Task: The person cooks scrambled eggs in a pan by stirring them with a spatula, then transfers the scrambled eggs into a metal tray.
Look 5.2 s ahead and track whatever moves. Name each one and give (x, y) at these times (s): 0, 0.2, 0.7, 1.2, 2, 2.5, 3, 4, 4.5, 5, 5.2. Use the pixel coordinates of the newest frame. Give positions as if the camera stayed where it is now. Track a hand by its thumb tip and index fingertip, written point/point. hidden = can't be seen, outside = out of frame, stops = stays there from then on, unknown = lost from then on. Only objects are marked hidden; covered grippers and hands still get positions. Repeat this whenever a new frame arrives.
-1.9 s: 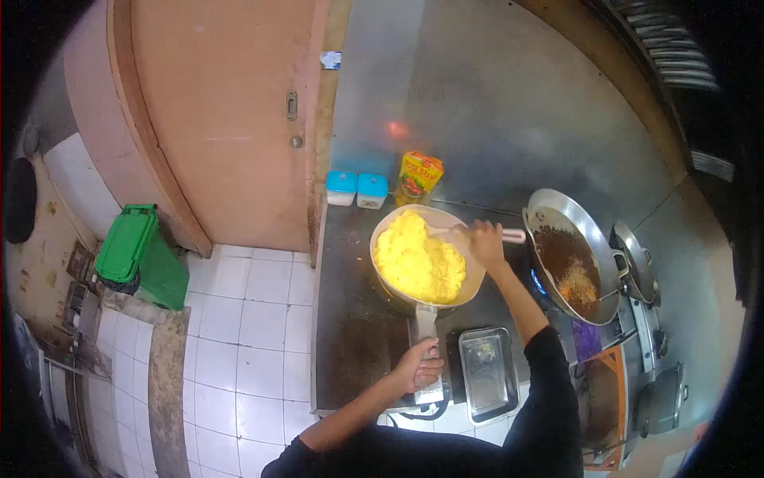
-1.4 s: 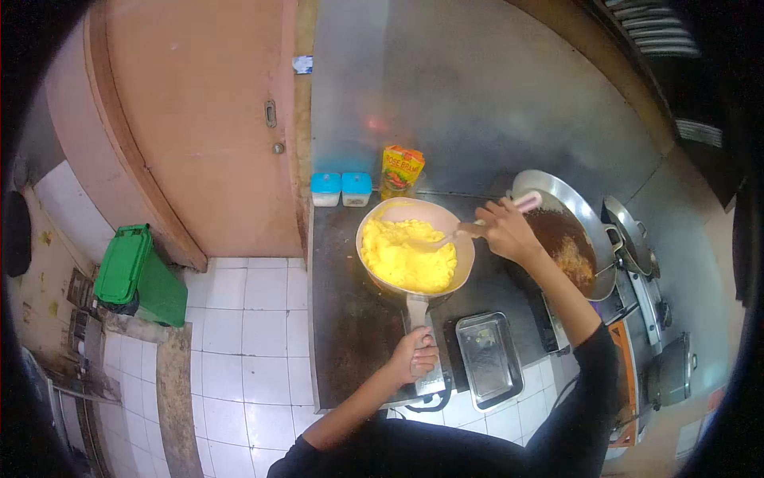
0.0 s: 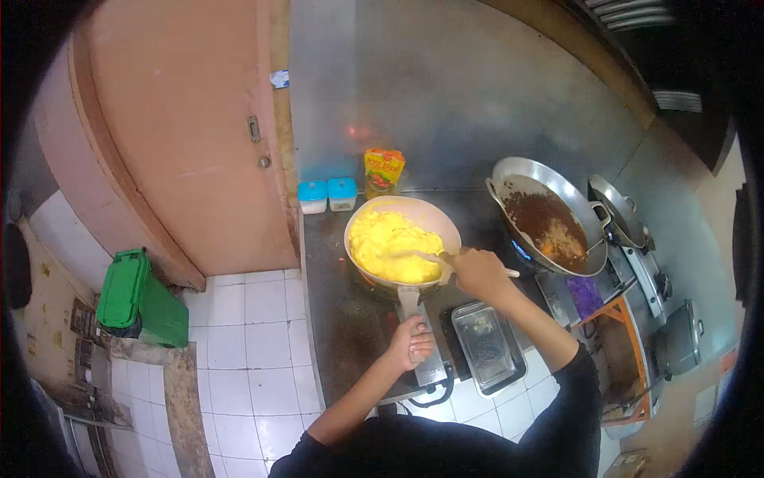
pink-handled spatula: (451, 262) (434, 270) (460, 232) (420, 201) (436, 232) (402, 280) (420, 244) (441, 243) (451, 260) (464, 243) (457, 238)
left hand: (422, 315)/(417, 330) (422, 315)/(417, 330) (423, 314)/(418, 330) (423, 315)/(420, 330) (422, 316)/(417, 331) (422, 315)/(417, 330) (422, 314)/(418, 329) (422, 314)/(417, 330) (422, 315)/(418, 330) (436, 315)/(434, 329) (442, 314)/(441, 328)
right hand: (459, 273)/(449, 259) (428, 275)/(424, 266) (465, 233)/(467, 232) (418, 206)/(414, 204) (436, 237)/(438, 237) (399, 278)/(402, 275) (418, 245)/(419, 245) (445, 253)/(441, 240) (456, 263)/(454, 258) (461, 234)/(465, 240) (454, 235)/(458, 236)

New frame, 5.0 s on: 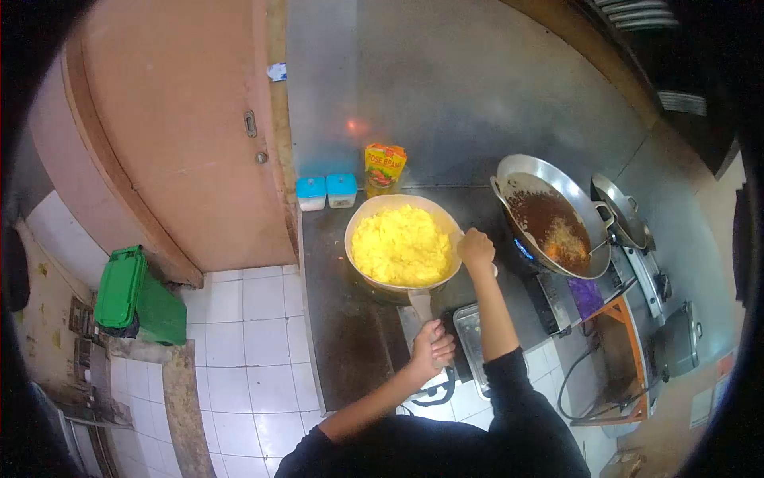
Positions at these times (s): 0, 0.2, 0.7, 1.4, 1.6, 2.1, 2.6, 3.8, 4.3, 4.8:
pink-handled spatula: (468, 245) (461, 240) (445, 214) (462, 223) (453, 191) (386, 215) (455, 194) (479, 245) (406, 249) (471, 261)
yellow scrambled eggs: (401, 245) (401, 245) (400, 247) (413, 242) (415, 244) (414, 246) (416, 239) (404, 244) (411, 235) (411, 245)
left hand: (439, 320)/(437, 335) (445, 319)/(444, 333) (425, 323)/(420, 336) (399, 320)/(392, 333) (400, 320)/(393, 333) (384, 316)/(377, 329) (384, 316)/(377, 329) (402, 321)/(396, 333) (418, 324)/(417, 336) (420, 326)/(414, 338)
right hand: (465, 236)/(469, 242) (458, 236)/(462, 237) (436, 220)/(426, 210) (471, 228)/(452, 227) (455, 197)/(441, 194) (389, 212)/(388, 212) (457, 210)/(458, 203) (477, 247)/(468, 239) (399, 249)/(400, 247) (473, 260)/(479, 260)

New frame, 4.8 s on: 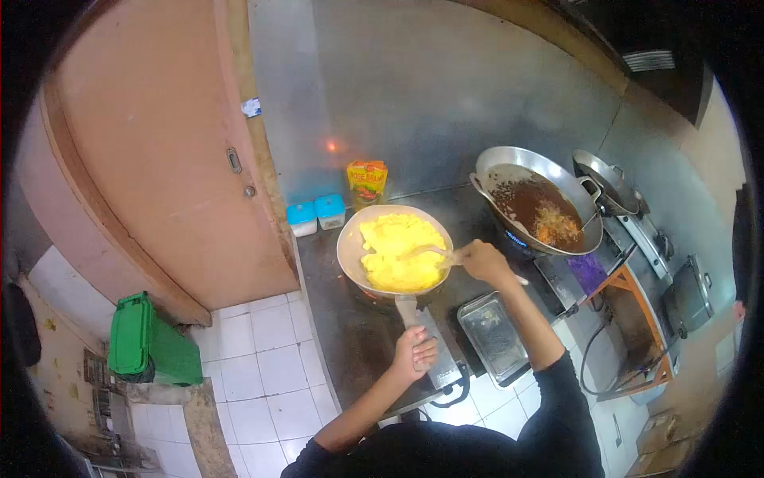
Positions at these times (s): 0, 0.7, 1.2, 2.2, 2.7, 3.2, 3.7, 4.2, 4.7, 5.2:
pink-handled spatula: (461, 257) (433, 258) (432, 267) (436, 247) (454, 269) (443, 217) (445, 213) (450, 274) (433, 236) (470, 254)
left hand: (422, 327)/(418, 340) (437, 325)/(433, 337) (436, 324)/(433, 336) (441, 325)/(437, 338) (447, 322)/(445, 335) (417, 330)/(411, 340) (410, 331)/(404, 341) (417, 330)/(412, 341) stops
right hand: (462, 256)/(468, 255) (433, 263)/(438, 263) (419, 263)/(422, 259) (435, 254)/(422, 246) (446, 272)/(448, 270) (443, 218)/(434, 214) (451, 220)/(435, 220) (438, 270)/(442, 272) (422, 237)/(429, 236) (455, 261)/(467, 255)

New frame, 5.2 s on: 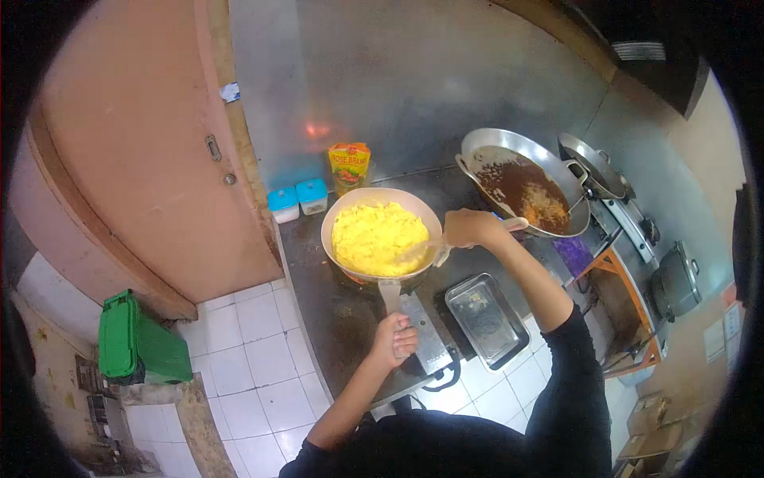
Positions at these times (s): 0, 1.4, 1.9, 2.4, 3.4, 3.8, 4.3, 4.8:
pink-handled spatula: (458, 237) (413, 275) (399, 299) hidden hidden hidden hidden hidden
left hand: (405, 316)/(399, 326) (397, 312)/(402, 323) (416, 319)/(430, 305) (548, 350)/(556, 354) (634, 359)/(628, 361) (641, 363)/(634, 365) (633, 365)/(627, 368) (628, 371)/(622, 374)
right hand: (443, 244)/(455, 238) (416, 294)/(420, 277) (468, 322)/(464, 293) (586, 371)/(579, 382) (612, 390)/(601, 392) (623, 389)/(616, 396) (608, 396)/(604, 400) (609, 395)/(606, 398)

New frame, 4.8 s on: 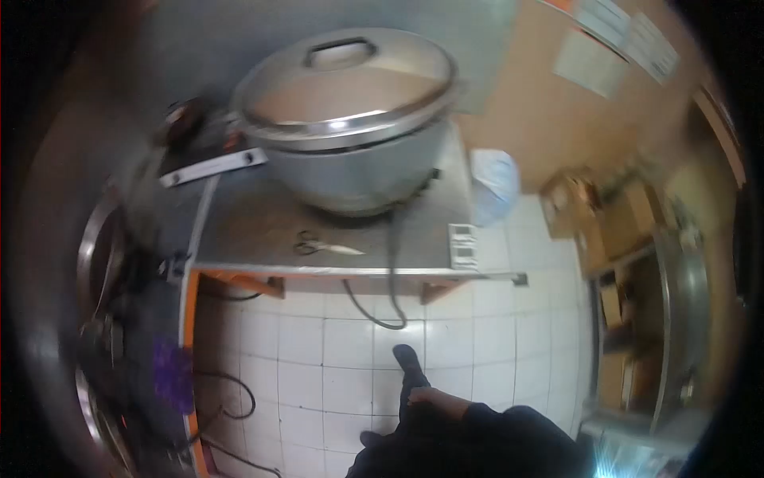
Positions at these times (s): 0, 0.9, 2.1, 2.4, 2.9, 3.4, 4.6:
left hand: (352, 443)/(354, 439) outside unknown
right hand: (408, 408)/(412, 405) outside unknown

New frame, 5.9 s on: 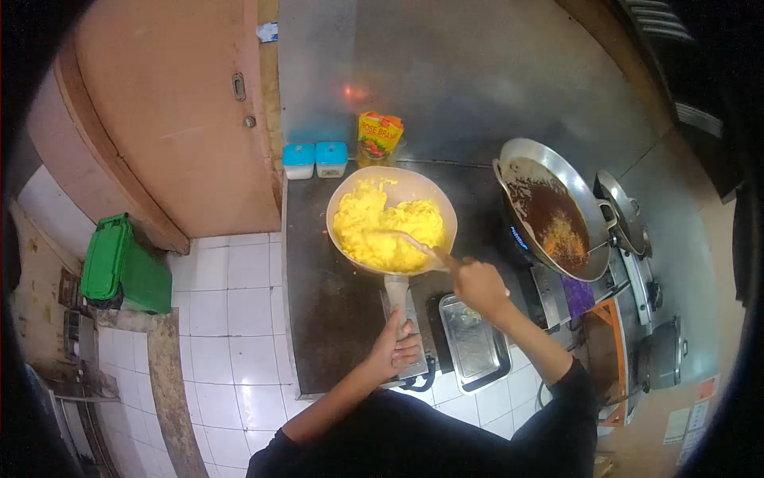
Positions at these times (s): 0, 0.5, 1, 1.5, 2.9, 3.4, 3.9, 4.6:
pink-handled spatula: (442, 258) (445, 251) (497, 247) (462, 241) (456, 224) (463, 228) (425, 199) (471, 238)
left hand: (398, 310)/(406, 333) (399, 310)/(407, 334) (400, 309)/(409, 333) (406, 309)/(416, 332) (394, 309)/(401, 332) (419, 308)/(432, 326) (392, 307)/(398, 332) (378, 304)/(380, 329)
right hand: (459, 277)/(444, 250) (444, 258)/(435, 238) (490, 249)/(488, 243) (463, 249)/(448, 228) (480, 229)/(450, 219) (470, 235)/(472, 235) (435, 206)/(435, 199) (482, 247)/(461, 232)

